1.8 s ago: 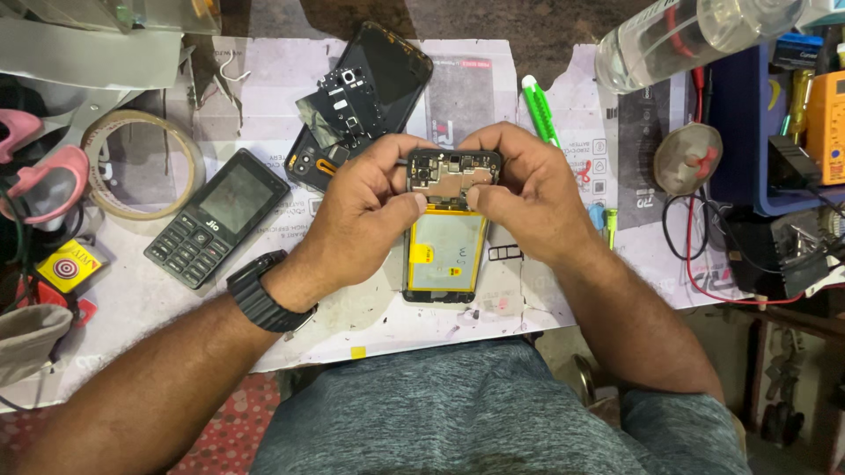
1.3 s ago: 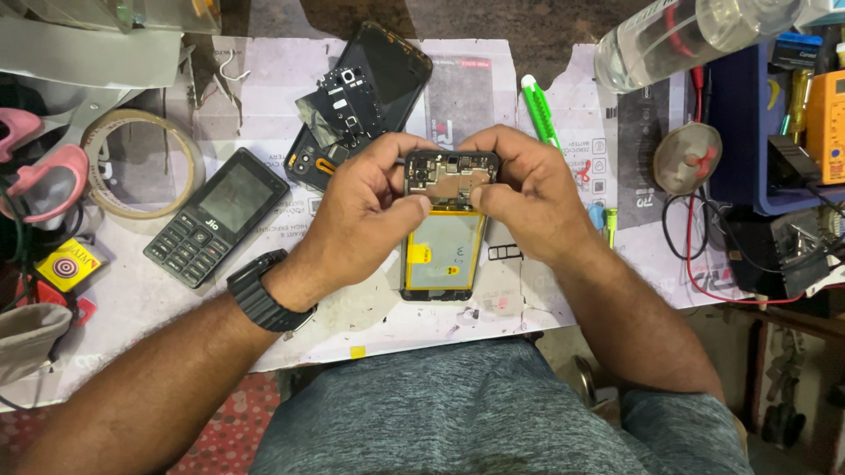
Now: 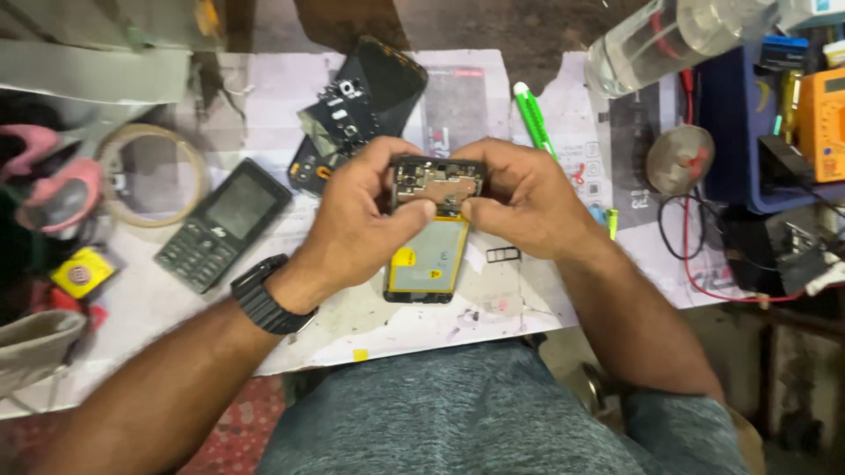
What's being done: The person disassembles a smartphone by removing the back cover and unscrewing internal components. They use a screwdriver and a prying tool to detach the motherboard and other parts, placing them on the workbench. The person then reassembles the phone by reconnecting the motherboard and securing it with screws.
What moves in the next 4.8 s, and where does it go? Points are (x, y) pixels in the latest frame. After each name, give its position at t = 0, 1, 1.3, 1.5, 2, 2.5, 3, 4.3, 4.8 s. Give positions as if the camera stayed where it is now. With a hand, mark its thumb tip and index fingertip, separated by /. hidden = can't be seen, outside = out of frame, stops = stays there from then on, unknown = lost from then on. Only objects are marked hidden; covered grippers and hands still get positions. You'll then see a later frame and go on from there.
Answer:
opened smartphone with yellow-edged battery: (430, 231) (457, 258) (466, 272) (471, 282) (466, 297) (437, 272) (443, 264) (458, 284) (454, 270)
left hand: (428, 207)/(426, 169) (500, 222)/(449, 194) (492, 232)/(445, 207) (467, 288)/(422, 264) (456, 363)/(436, 310) (424, 351)/(408, 302) (427, 349)/(417, 297) (413, 295)/(385, 256) (382, 157)/(346, 116)
right hand: (465, 209)/(445, 177) (552, 217)/(563, 202) (543, 239)/(555, 237) (546, 247)/(549, 238) (503, 224)/(493, 177) (511, 207)/(513, 191) (458, 260)/(484, 187) (485, 242)/(492, 202) (480, 231)/(489, 192)

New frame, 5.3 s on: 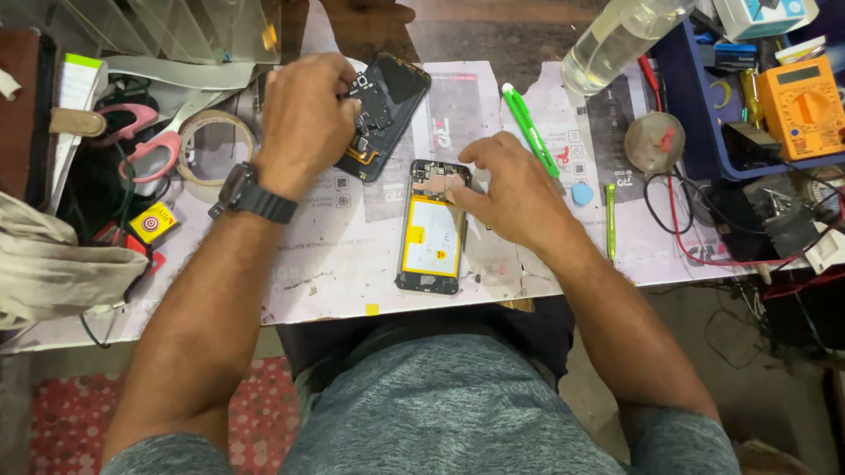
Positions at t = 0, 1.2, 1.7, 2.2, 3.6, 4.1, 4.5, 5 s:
opened smartphone with yellow-edged battery: (433, 227) (413, 223) (413, 223) (413, 223) (413, 223) (422, 220) (433, 211) (426, 200)
black motherboard cover plate: (368, 100) (421, 170) (424, 180) (429, 169) (427, 188) (429, 183) (444, 171) (441, 167)
left hand: (356, 104)/(351, 79) (394, 140)/(404, 110) (406, 168)/(415, 124) (409, 169)/(402, 155) (381, 192)/(394, 171) (402, 285)/(396, 264) (416, 243)/(405, 206) (421, 159)/(427, 147)
right hand: (456, 193)/(468, 161) (446, 158)/(435, 140) (449, 164)/(439, 141) (439, 176)/(431, 155) (434, 169)/(425, 153) (426, 177)/(432, 158) (440, 169)/(440, 146) (450, 163)/(438, 131)

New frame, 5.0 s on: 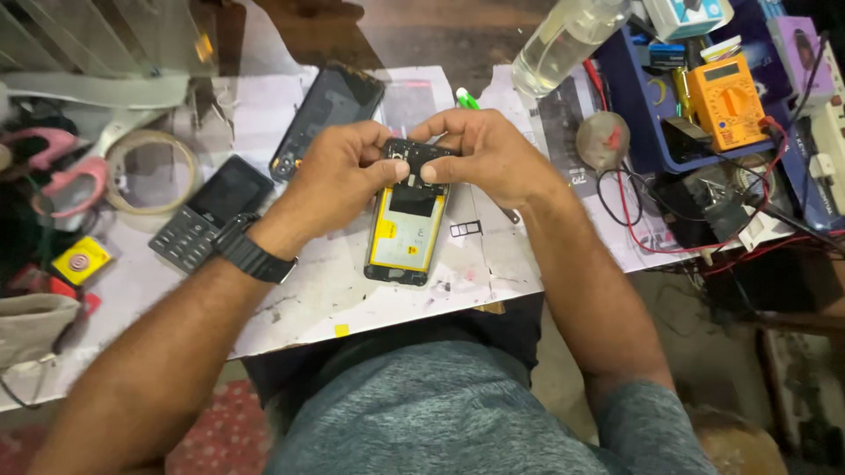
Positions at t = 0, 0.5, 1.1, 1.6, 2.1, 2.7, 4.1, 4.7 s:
black phone back cover with orange flex cable: (327, 121) (327, 121) (339, 116) (305, 114) stops
left hand: (400, 172)/(405, 159) (396, 164)/(394, 157) (360, 153)/(320, 92) (392, 140)/(391, 150) (397, 152)/(390, 163) (405, 159)/(397, 160) (411, 184)/(398, 131) (409, 173)/(405, 158)
right hand: (432, 175)/(415, 142) (419, 169)/(412, 163) (427, 162)/(423, 158) (418, 163)/(415, 158) (428, 160)/(418, 157) (429, 162)/(421, 160) (426, 171)/(422, 170) (464, 184)/(466, 161)

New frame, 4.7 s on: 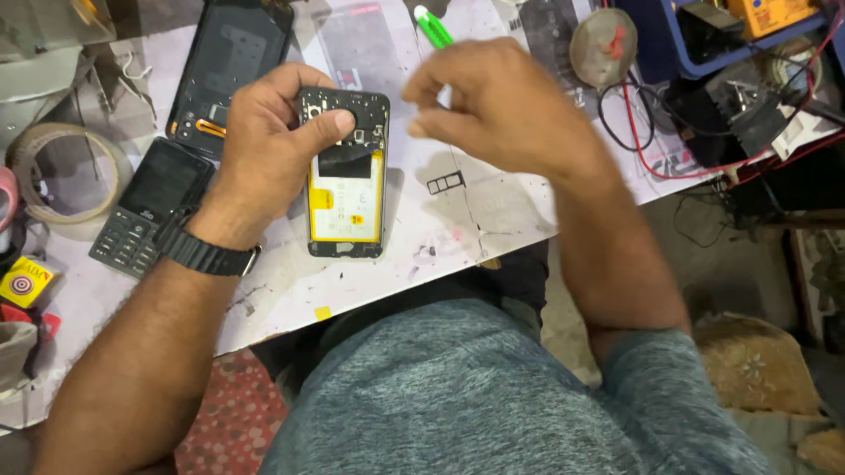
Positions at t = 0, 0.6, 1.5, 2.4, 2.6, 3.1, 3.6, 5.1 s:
opened smartphone with yellow-edged battery: (346, 173) (346, 179) (308, 178) (316, 176) (319, 175) (324, 172) stops
black motherboard cover plate: (346, 131) (347, 136) (303, 123) (311, 125) (314, 126) (321, 124) stops
small black SIM tray: (445, 182) (445, 184) (359, 119) (365, 125) (370, 127) (374, 122) stops
left hand: (351, 119)/(343, 100) (351, 130)/(347, 84) (290, 102)/(294, 69) (304, 109)/(303, 71) (310, 112)/(310, 75) (318, 111)/(317, 74) (320, 110)/(320, 75) (327, 110)/(323, 74)
right hand: (416, 123)/(414, 93) (458, 184)/(455, 181) (372, 133)/(377, 110) (378, 135)/(378, 121) (382, 134)/(380, 130) (383, 129)/(383, 120) (386, 131)/(382, 116) (394, 137)/(385, 111)

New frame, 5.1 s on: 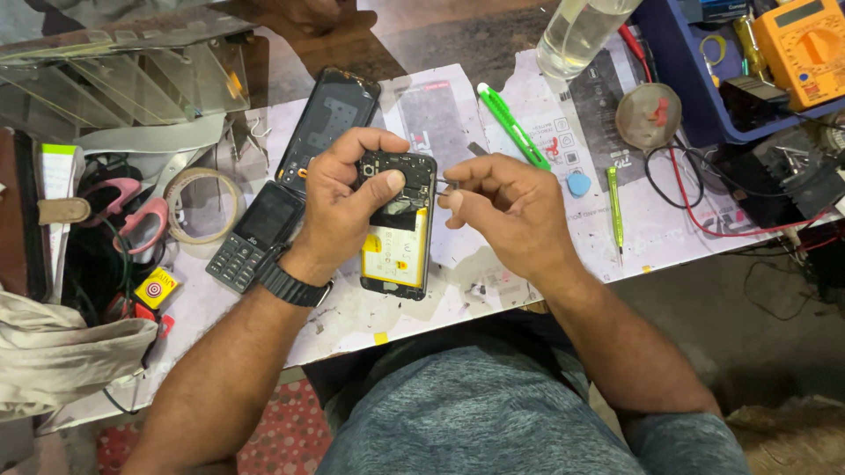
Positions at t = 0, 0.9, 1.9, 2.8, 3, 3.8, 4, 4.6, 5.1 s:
opened smartphone with yellow-edged battery: (396, 226) (401, 226) (408, 236) (411, 243) (405, 239) (403, 238) (399, 235) (386, 229) (374, 222)
black motherboard cover plate: (399, 187) (405, 189) (414, 199) (421, 204) (414, 200) (415, 202) (414, 202) (404, 197) (392, 195)
small black SIM tray: (444, 187) (448, 191) (455, 200) (465, 205) (473, 201) (470, 223) stops
left hand: (401, 177)/(401, 149) (406, 180)/(408, 154) (414, 191)/(420, 165) (422, 194)/(430, 172) (416, 188)/(424, 164) (417, 195)/(426, 173) (418, 195)/(425, 173) (406, 195)/(417, 172) (398, 195)/(408, 172)
right hand: (455, 201)/(448, 179) (461, 191)/(455, 201) (462, 196)/(459, 208) (481, 204)/(473, 212) (495, 202)/(489, 209) (473, 216)/(465, 184) (454, 219)/(445, 181) (454, 216)/(448, 185) (455, 221)/(454, 187)

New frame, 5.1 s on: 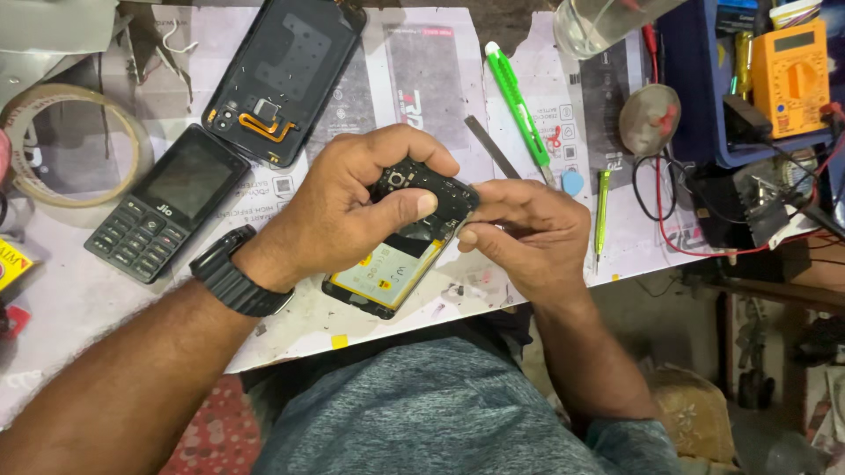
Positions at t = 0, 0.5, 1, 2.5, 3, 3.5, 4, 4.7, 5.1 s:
opened smartphone with yellow-edged battery: (400, 239) (398, 232) (411, 243) (409, 240) (409, 240) (409, 240) (409, 240) (429, 236) (418, 229)
black motherboard cover plate: (425, 203) (425, 191) (436, 194) (443, 151) (402, 126) (355, 96) stops
left hand: (429, 201)/(444, 172) (431, 184)/(442, 144) (422, 196)/(441, 144) (365, 103)/(386, 63) outside (271, 21)/(257, 45) (398, 203)/(397, 171) (400, 323)/(403, 203) (387, 311)/(379, 204)
right hand: (473, 229)/(479, 189) (466, 214)/(479, 160) (451, 198)/(449, 162) (455, 145)/(466, 144) (363, 69)/(367, 56) (507, 89)/(510, 79) (593, 193)/(612, 165) (486, 178)/(488, 149) (450, 179)/(467, 155)

